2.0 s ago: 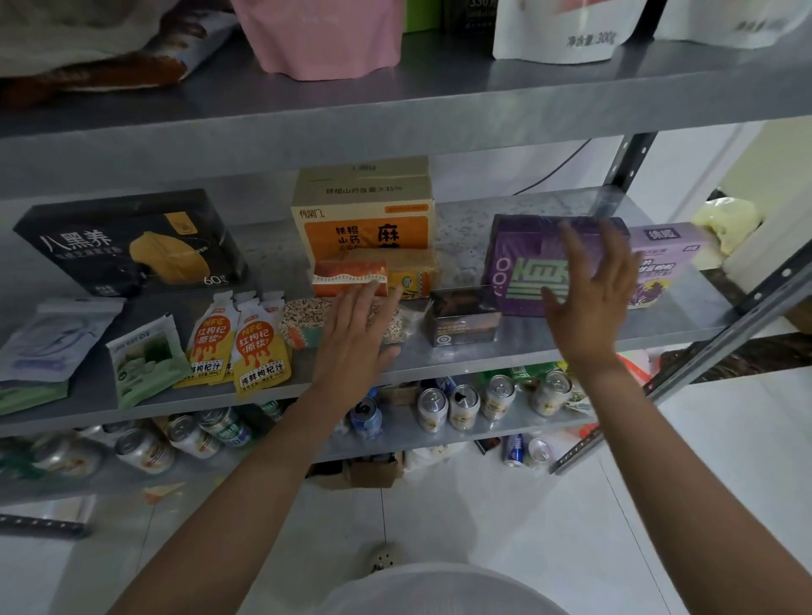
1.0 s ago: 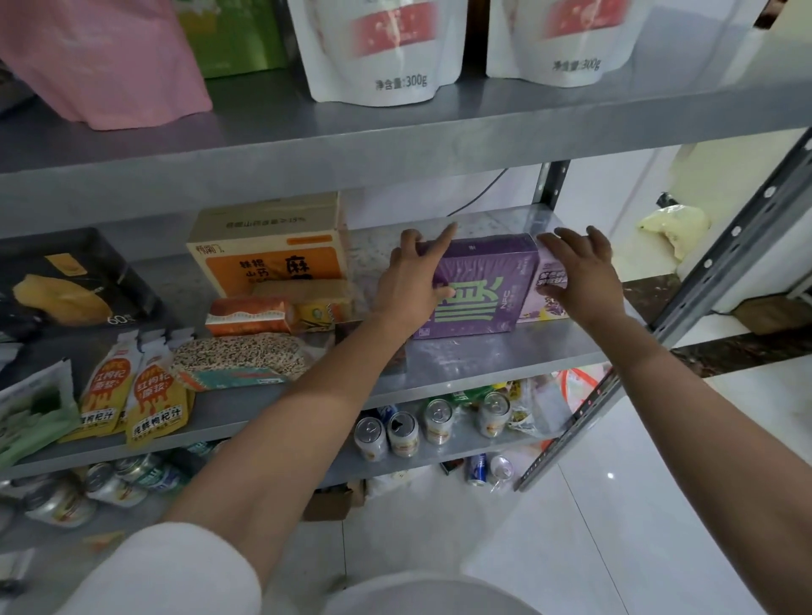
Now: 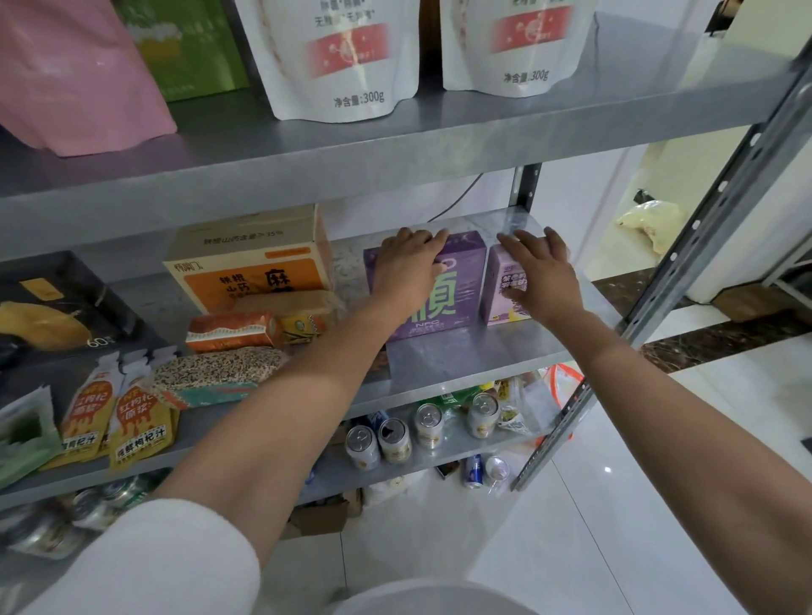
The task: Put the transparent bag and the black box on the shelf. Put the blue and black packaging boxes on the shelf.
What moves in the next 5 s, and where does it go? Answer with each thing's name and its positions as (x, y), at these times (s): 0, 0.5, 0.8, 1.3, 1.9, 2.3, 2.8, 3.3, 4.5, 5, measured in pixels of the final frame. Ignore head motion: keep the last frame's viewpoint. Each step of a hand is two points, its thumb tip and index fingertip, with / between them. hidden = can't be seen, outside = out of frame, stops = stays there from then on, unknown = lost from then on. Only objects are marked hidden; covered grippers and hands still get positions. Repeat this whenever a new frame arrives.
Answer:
dark purple box with green lettering: (434, 287) (411, 279) stops
small lilac box: (507, 284) (530, 274) stops
left hand: (444, 257)/(442, 222) (513, 302)/(516, 275) (606, 455)/(616, 436) outside unknown
right hand: (506, 295)/(505, 239) (585, 327)/(598, 285) outside/(811, 613) outside unknown

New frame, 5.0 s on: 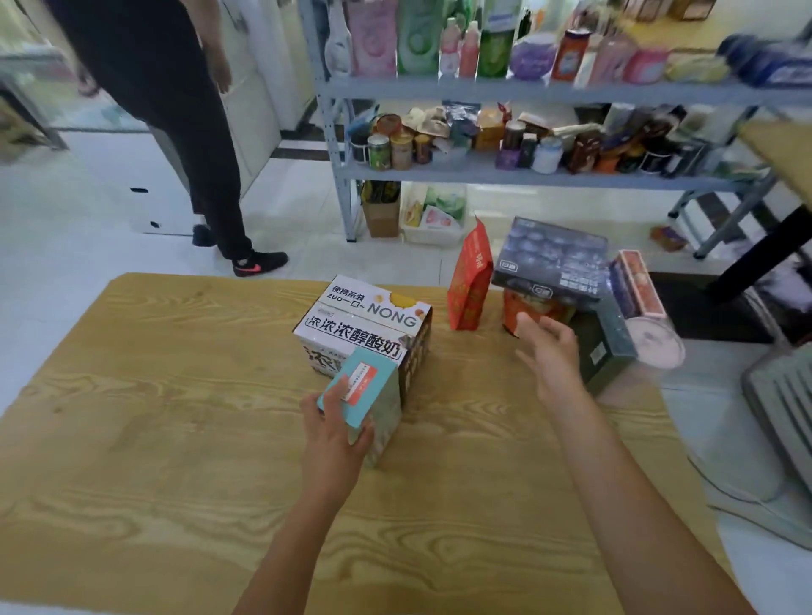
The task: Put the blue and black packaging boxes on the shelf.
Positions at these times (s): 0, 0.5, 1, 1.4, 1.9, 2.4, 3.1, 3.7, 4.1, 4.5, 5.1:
teal box: (368, 401) (369, 401) (363, 394) (242, 434) outside hidden hidden hidden hidden hidden hidden
dark blueberry drink box: (552, 260) (549, 258) (512, 259) (383, 317) outside outside outside hidden hidden hidden hidden
left hand: (370, 421)/(346, 378) (371, 390)/(330, 351) (345, 360)/(325, 334) (175, 406)/(167, 381) outside unknown
right hand: (517, 314)/(534, 317) (543, 266)/(537, 278) (557, 258)/(561, 251) (389, 272)/(398, 241) outside outside unknown

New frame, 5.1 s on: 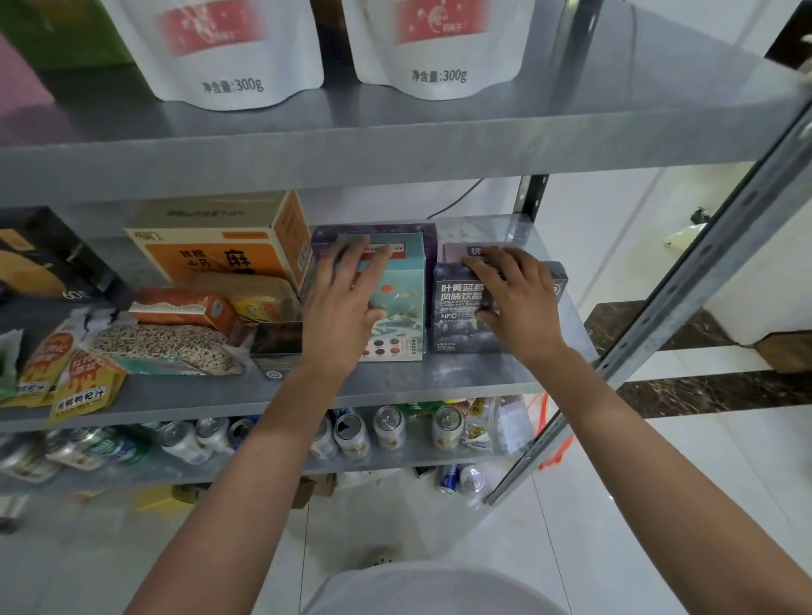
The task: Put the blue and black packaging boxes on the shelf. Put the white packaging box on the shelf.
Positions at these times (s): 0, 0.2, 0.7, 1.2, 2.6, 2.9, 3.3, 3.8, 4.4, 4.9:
dark purple box with green lettering: (378, 233) (379, 229) (321, 274) stops
left hand: (377, 316)/(380, 250) (380, 312)/(379, 244) (424, 291)/(408, 241) (580, 505)/(592, 490) unknown
right hand: (484, 322)/(475, 261) (480, 318)/(469, 257) (502, 306)/(504, 250) (680, 590)/(705, 577) unknown

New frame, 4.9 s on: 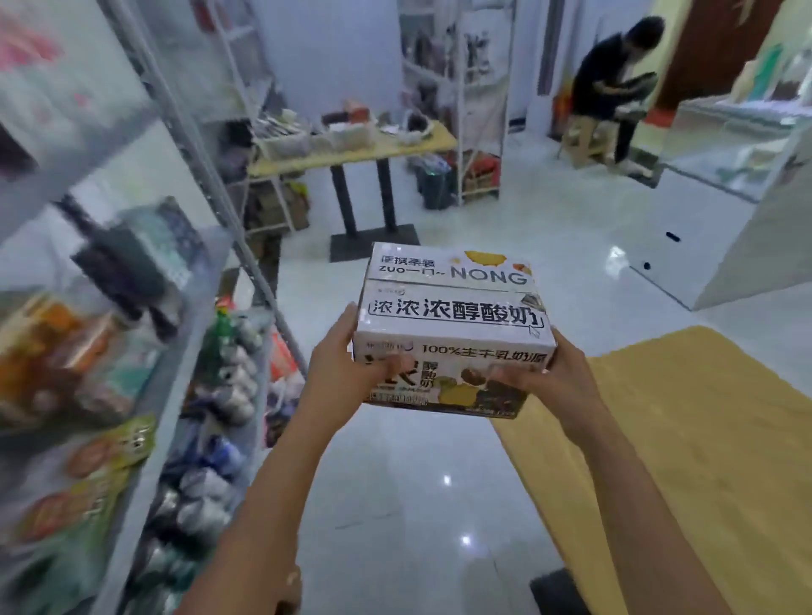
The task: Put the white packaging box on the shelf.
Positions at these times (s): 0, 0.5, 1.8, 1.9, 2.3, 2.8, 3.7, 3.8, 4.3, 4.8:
white and black yogurt carton: (453, 327) (254, 232) (281, 76) (276, 70) (259, 75) (234, 63) (196, 52) (191, 51) (159, 55) (104, 66)
white and pink Seaways pouch: hidden (50, 52) (50, 52) (50, 52) (50, 52) (50, 52) (54, 54) (53, 56) (32, 61) (37, 57)
left hand: (407, 365)/(388, 320) (232, 256)/(190, 233) (245, 89)/(231, 84) (242, 73)/(228, 77) (223, 62)/(195, 75) unknown
right hand: (483, 387)/(503, 328) (299, 246)/(292, 223) (321, 87)/(284, 51) (315, 83)/(279, 43) (294, 91)/(261, 56) (263, 86)/(242, 47) (207, 82)/(214, 38) (201, 74)/(206, 33) (142, 77)/(125, 10) (99, 83)/(69, 31)

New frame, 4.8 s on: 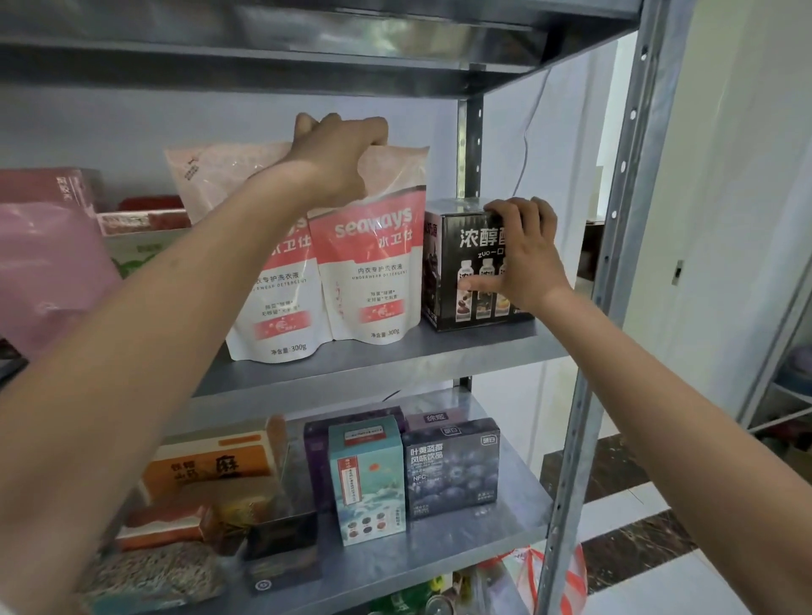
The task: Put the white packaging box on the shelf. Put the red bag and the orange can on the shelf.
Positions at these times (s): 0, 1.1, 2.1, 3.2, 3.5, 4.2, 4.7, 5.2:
white and black yogurt carton: (480, 264) (454, 250) hidden hidden hidden hidden hidden hidden
left hand: (351, 174)/(373, 157) (367, 199)/(376, 124) outside unknown
right hand: (455, 282)/(490, 210) (439, 263)/(458, 199) outside unknown

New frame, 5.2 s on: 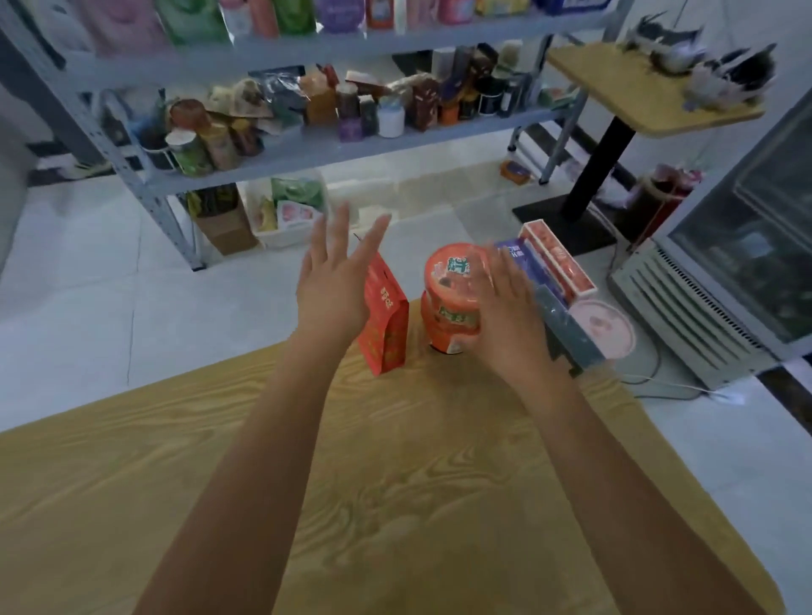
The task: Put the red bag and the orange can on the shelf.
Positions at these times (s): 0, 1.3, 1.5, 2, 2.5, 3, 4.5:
red snack bag: (383, 317) outside hidden hidden hidden hidden hidden
orange noodle cup: (457, 284) (288, 467) outside hidden hidden hidden hidden
left hand: (338, 289)/(379, 211) outside unknown
right hand: (449, 327)/(475, 240) (266, 571)/(229, 463) outside unknown

